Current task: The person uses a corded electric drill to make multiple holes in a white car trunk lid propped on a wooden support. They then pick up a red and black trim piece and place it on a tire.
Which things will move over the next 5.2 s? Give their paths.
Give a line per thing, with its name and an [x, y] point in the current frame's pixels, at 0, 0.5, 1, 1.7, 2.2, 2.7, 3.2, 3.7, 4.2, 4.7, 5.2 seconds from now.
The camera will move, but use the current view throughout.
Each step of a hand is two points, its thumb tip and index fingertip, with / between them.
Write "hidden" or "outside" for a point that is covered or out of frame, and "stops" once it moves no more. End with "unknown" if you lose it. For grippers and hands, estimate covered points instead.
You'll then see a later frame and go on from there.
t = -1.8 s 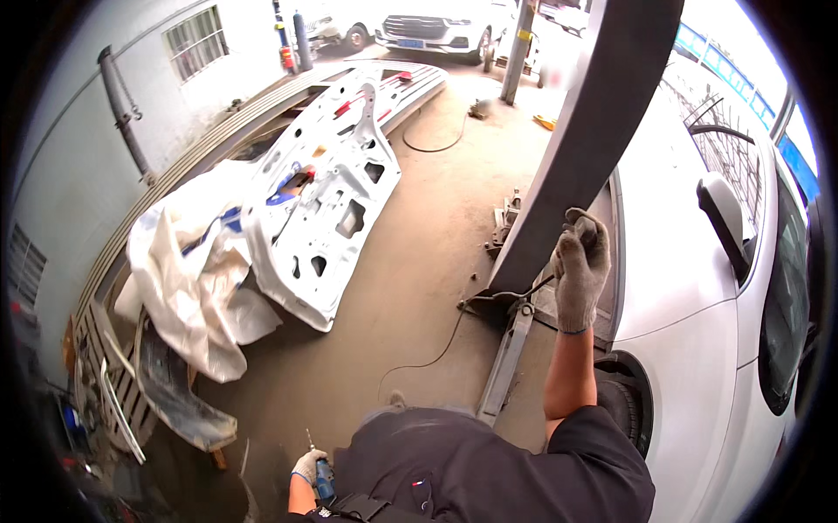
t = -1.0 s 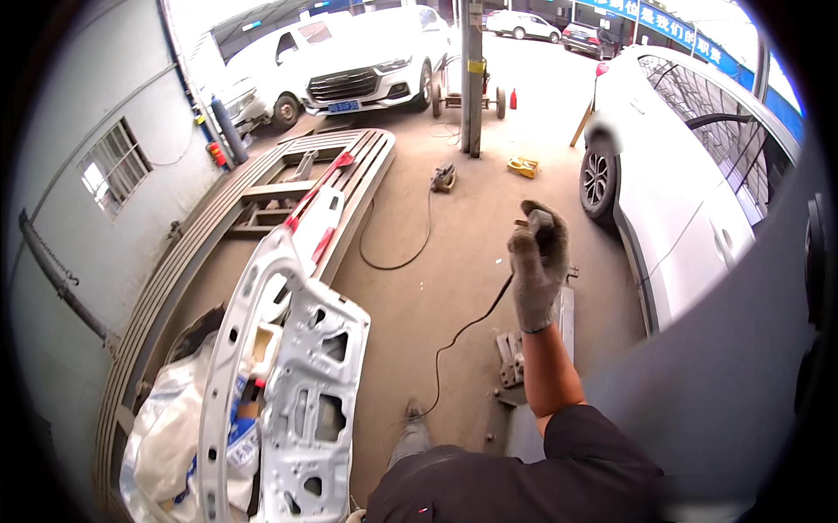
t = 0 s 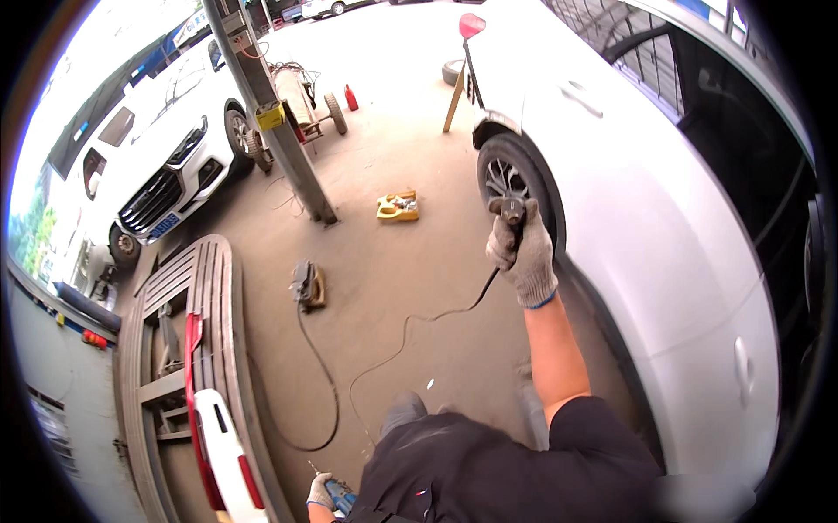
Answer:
blue corded electric drill: [339, 494] [328, 291] [358, 157] [364, 99] [376, 65] [384, 49] [406, 54] [415, 87] [422, 105] [418, 97] [418, 97]
black power plug with cord: [512, 214] [478, 29] outside [286, 53] [242, 26] [314, 59] [363, 116] [381, 130] [406, 172] [410, 179] [419, 128]
yellow and red extension socket with orange cord: hidden hidden [297, 118] [297, 118] [285, 90] [324, 112] [404, 153] [412, 169] [409, 213] [410, 222] [433, 168]
left hand: [326, 472]/[332, 476] [325, 296]/[326, 301] [354, 188]/[355, 193] [364, 146]/[368, 145] [389, 110]/[390, 110] [403, 80]/[402, 82] [416, 70]/[416, 71] [422, 101]/[422, 101] [424, 128]/[427, 127] [430, 121]/[435, 122] [430, 125]/[427, 131]
right hand: [540, 197]/[497, 205] [477, 22]/[470, 22] outside [286, 54]/[283, 57] [246, 27]/[241, 32] [322, 60]/[323, 62] [369, 116]/[369, 118] [386, 131]/[385, 134] [409, 168]/[408, 174] [415, 175]/[408, 181] [419, 125]/[420, 131]

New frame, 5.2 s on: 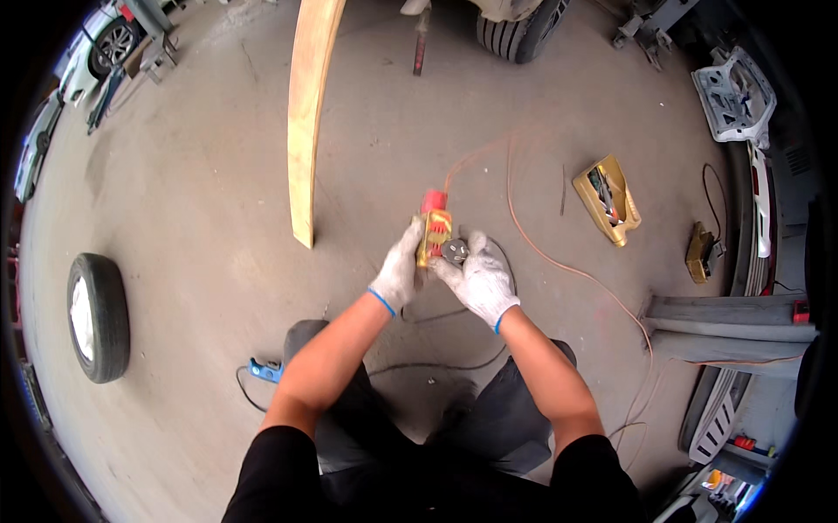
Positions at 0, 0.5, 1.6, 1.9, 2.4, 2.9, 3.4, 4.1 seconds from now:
blue corded electric drill: [267, 371] [267, 371] [267, 371] [267, 371] [267, 371] [291, 365] [294, 370] [307, 362]
black power plug with cord: [454, 251] [449, 234] [442, 253] [434, 253] hidden hidden hidden hidden
yellow and red extension socket with orange cord: [436, 231] [418, 220] [415, 234] [410, 236] [474, 235] [466, 242] [463, 238] [468, 247]
left hand: [414, 219]/[440, 223] [394, 210]/[402, 207] [404, 228]/[395, 227] [405, 229]/[390, 231] [293, 319]/[276, 304] [307, 392]/[284, 356] [282, 376]/[283, 366] [321, 401]/[299, 375]
right hand: [441, 260]/[456, 245] [455, 247]/[469, 246] [444, 269]/[455, 246] [428, 272]/[453, 244] [469, 240]/[488, 229] [451, 266]/[462, 248] [435, 271]/[447, 253] [427, 286]/[437, 269]

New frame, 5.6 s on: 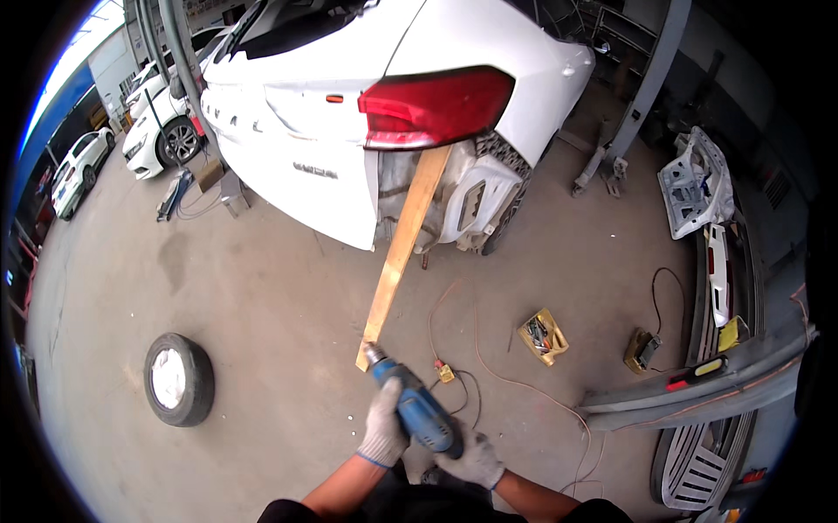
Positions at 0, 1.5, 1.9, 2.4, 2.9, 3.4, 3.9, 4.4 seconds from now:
blue corded electric drill: [419, 409] [245, 154] [275, 127] [287, 133] [295, 138] [294, 122] [287, 86] [282, 82]
left hand: [384, 379]/[402, 375] [308, 153]/[332, 184] [330, 121]/[351, 157] [331, 120]/[345, 145] [330, 117]/[352, 147] [336, 116]/[353, 139] [329, 109]/[350, 135] [327, 109]/[347, 137]
right hand: [432, 451]/[445, 413] [270, 278]/[307, 253] [272, 235]/[305, 224] [270, 245]/[302, 228] [276, 244]/[303, 231] [275, 230]/[311, 210] [273, 222]/[317, 200] [275, 221]/[315, 201]

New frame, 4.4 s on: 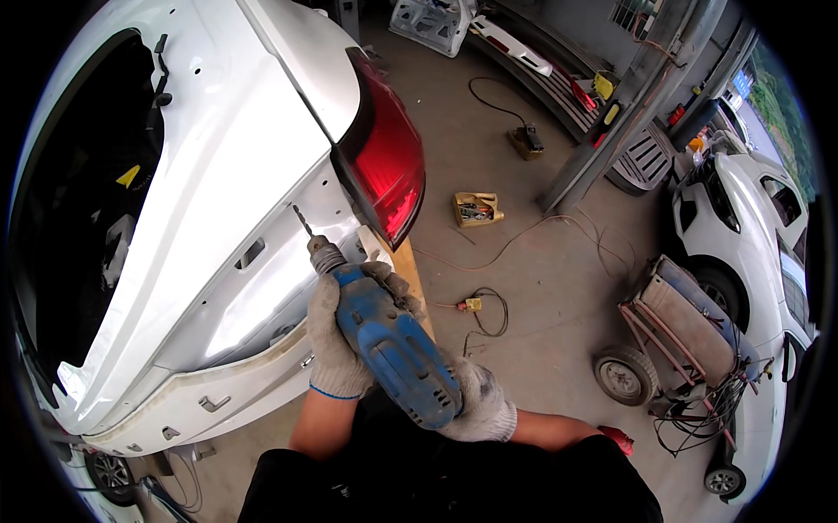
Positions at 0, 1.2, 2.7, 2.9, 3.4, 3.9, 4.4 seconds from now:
blue corded electric drill: [394, 343] [402, 332] [381, 327] [380, 326] [377, 329] [379, 327] [423, 349]
left hand: [317, 280]/[386, 271] [323, 269]/[386, 260] [312, 259]/[363, 257] [312, 257]/[364, 254] [305, 260]/[368, 258] [315, 258]/[361, 257] [358, 283]/[393, 276]
right hand: [424, 409]/[437, 348] [429, 406]/[431, 353] [404, 404]/[417, 348] [404, 404]/[416, 344] [399, 410]/[417, 345] [401, 405]/[417, 342] [443, 415]/[441, 390]

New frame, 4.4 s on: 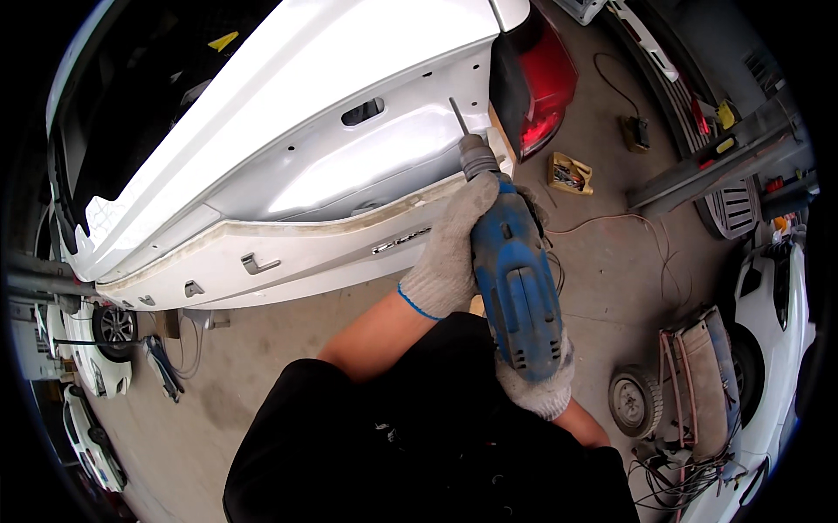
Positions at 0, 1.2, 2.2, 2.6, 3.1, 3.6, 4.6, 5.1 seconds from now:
blue corded electric drill: [515, 277] [516, 257] [521, 251] stops
left hand: [485, 177]/[514, 187] [494, 162]/[519, 185] [498, 151]/[529, 178] [501, 154]/[525, 177] [498, 142]/[523, 172] [503, 145]/[527, 179] [498, 142]/[524, 176] [509, 131]/[540, 162]
right hand: [497, 357]/[506, 329] [498, 343]/[541, 288] [499, 333]/[539, 285] [502, 337]/[537, 291] [494, 343]/[531, 293] [497, 335]/[536, 295] [496, 332]/[536, 292] [493, 339]/[545, 291]

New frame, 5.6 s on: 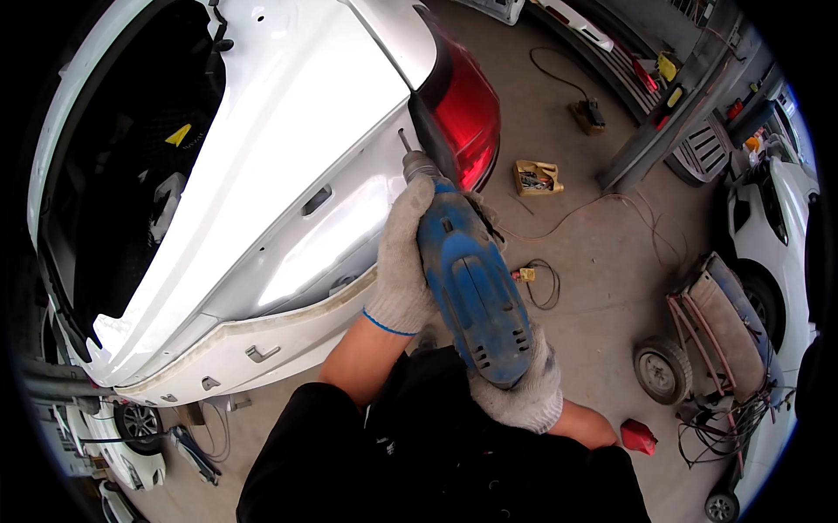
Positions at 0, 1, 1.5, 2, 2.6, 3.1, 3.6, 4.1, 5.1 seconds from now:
blue corded electric drill: [470, 278] [454, 279] [475, 273] [464, 272] [478, 261] [473, 266] [487, 264] [483, 270] [510, 290]
left hand: [413, 178]/[467, 194] [393, 171]/[457, 191] [414, 159]/[456, 171] [402, 165]/[446, 172] [410, 148]/[456, 163] [403, 156]/[465, 176] [414, 152]/[469, 172] [414, 161]/[473, 183] [443, 179]/[483, 202]
right hand: [474, 378]/[508, 308] [456, 376]/[489, 313] [464, 373]/[510, 306] [466, 375]/[508, 299] [473, 366]/[518, 294] [479, 372]/[512, 309] [486, 367]/[526, 299] [476, 364]/[521, 307] [497, 379]/[521, 329]

